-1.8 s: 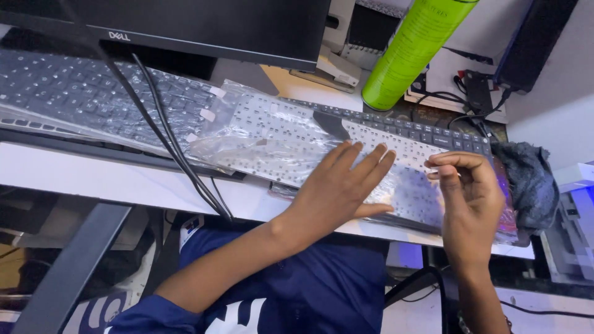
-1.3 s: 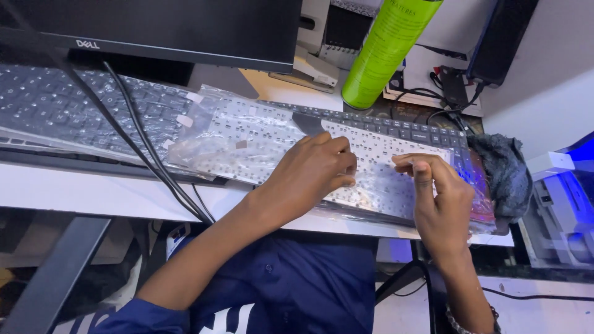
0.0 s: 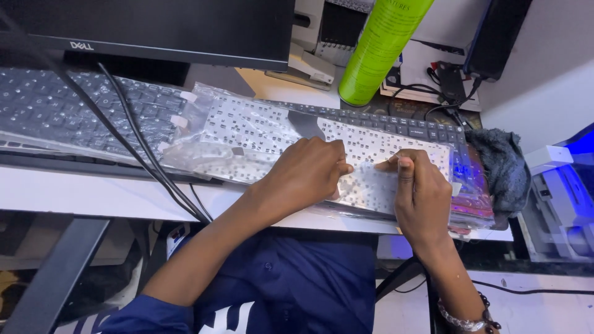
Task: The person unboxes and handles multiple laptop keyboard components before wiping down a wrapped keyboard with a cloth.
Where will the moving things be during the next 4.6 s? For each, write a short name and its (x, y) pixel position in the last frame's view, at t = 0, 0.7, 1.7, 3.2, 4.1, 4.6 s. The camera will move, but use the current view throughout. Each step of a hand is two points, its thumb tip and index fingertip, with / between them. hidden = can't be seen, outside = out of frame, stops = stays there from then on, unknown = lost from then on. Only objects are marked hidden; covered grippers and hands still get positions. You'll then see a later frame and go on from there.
left hand: (336, 168)/(331, 171) (340, 162)/(323, 169) (364, 206)/(350, 168) (357, 198)/(362, 180) stops
right hand: (405, 158)/(393, 163) (358, 196)/(367, 183) (407, 160)/(391, 161) (404, 159)/(407, 146) (396, 162)/(399, 157) (396, 162)/(394, 146)

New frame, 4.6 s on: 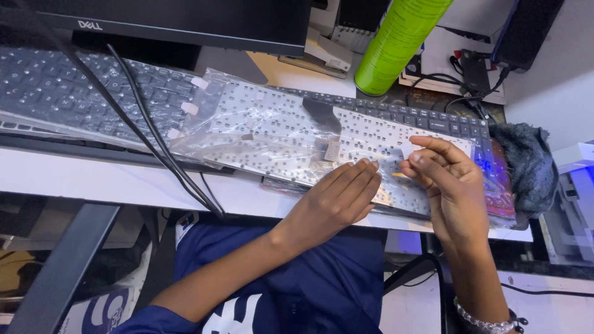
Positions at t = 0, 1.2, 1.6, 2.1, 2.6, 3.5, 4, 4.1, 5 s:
left hand: (370, 193)/(378, 176) (370, 193)/(377, 176) (372, 193)/(377, 175) (377, 198)/(379, 171) (377, 199)/(378, 168) (371, 197)/(379, 162) (374, 197)/(380, 168) (369, 196)/(374, 180) (366, 195)/(373, 180)
right hand: (416, 158)/(414, 140) (409, 157)/(408, 148) (403, 154)/(402, 152) (388, 159)/(384, 159) (388, 166)/(379, 164) (424, 175)/(418, 168) (540, 100)/(539, 92) (510, 69)/(508, 60) (455, 68)/(447, 67)

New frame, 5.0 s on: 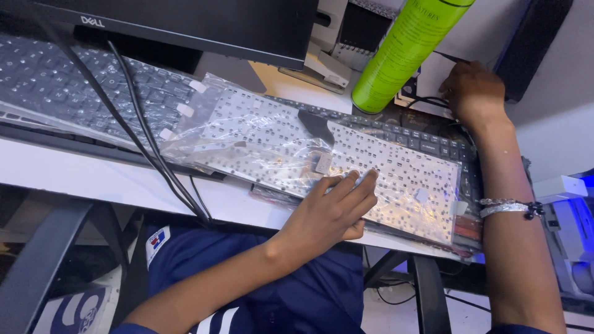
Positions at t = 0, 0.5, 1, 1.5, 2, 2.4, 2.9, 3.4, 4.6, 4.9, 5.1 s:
silver laptop keyboard in clear plastic bag: (320, 161) (320, 160) (320, 161) (321, 160) (321, 160) (323, 160) (323, 160) (323, 160) (324, 158) (331, 158) (333, 162)
small strip of white tape: hidden hidden (392, 170) (378, 170) (376, 169) (376, 165) (377, 164) hidden hidden hidden hidden
left hand: (358, 211)/(366, 196) (355, 211)/(367, 195) (360, 211)/(368, 188) (362, 215)/(363, 194) (364, 216)/(370, 193) (364, 216)/(371, 192) (365, 217)/(371, 191) (332, 203)/(327, 165) (318, 189)/(329, 151) (344, 195)/(332, 151) (359, 209)/(334, 148)
right hand: (451, 93)/(443, 92) (469, 89)/(461, 80) (398, 168)/(398, 163) (378, 173)/(377, 165) (378, 179)/(380, 166) (376, 175)/(378, 159) (378, 161)/(379, 154) (331, 219)/(351, 175) (321, 210)/(362, 159) (351, 206)/(366, 156) (369, 207)/(372, 163)

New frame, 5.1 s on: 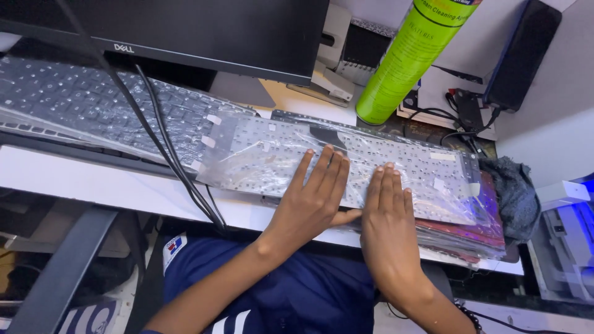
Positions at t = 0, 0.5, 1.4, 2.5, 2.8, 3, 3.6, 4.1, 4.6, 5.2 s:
silver laptop keyboard in clear plastic bag: (342, 170) (365, 175) (379, 174) (380, 172) (382, 172) (382, 172) (381, 173) (383, 171) (387, 175) (387, 176)
left hand: (367, 214)/(343, 156) (295, 197)/(248, 155) (299, 218)/(290, 164) (311, 181)/(309, 178) (309, 177)/(307, 176) (308, 176)/(306, 176) (285, 179)/(289, 168) (305, 213)/(282, 208) (301, 224)/(254, 162) (277, 219)/(285, 218)
right hand: (377, 213)/(379, 171) (415, 219)/(408, 171) (327, 194)/(328, 172) (329, 187)/(329, 190) (330, 192)/(329, 196) (330, 195)/(330, 197) (344, 200)/(350, 199) (352, 207)/(353, 207) (345, 229)/(349, 227) (304, 231)/(300, 221)

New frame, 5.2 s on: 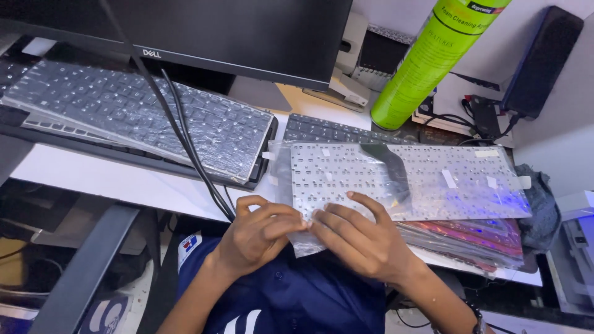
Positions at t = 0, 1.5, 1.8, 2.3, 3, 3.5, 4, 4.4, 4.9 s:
silver laptop keyboard in clear plastic bag: (401, 182) (399, 187) (399, 185) (405, 186) (408, 182) (409, 182) (411, 183) stops
left hand: (290, 221)/(299, 221) (295, 178)/(259, 136) (289, 175)/(253, 148) (292, 182)/(256, 152) (300, 176)/(272, 148) (262, 172)/(309, 163) (275, 169)/(305, 162) (279, 148)/(310, 148) (291, 148)/(331, 126)
right hand: (318, 234)/(314, 224) (290, 241)/(294, 243) (292, 239)/(300, 246) (293, 242)/(302, 251) (311, 232)/(306, 228) (286, 250)/(289, 246) (296, 247)/(295, 245) (298, 248)/(298, 248) (304, 249)/(306, 246)

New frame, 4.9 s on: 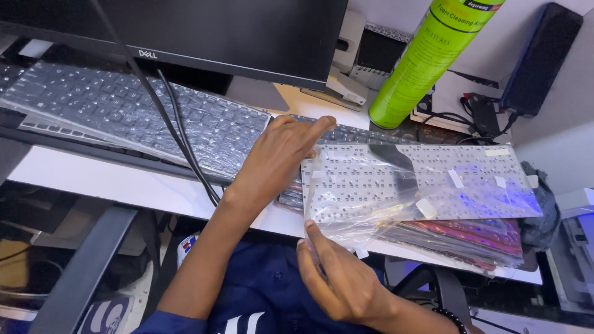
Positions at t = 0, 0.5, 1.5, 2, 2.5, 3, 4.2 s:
left hand: (290, 147)/(329, 125) (300, 152)/(317, 153) (316, 158)/(320, 156) (318, 163)/(321, 152) (316, 169)/(322, 151) (311, 173)/(322, 151) (310, 172)/(319, 151)
right hand: (303, 249)/(305, 245) (302, 247)/(305, 246) (303, 241)/(304, 245) (295, 270)/(312, 243) (495, 96)/(484, 90) (469, 92)/(458, 86) (448, 121)/(452, 107)

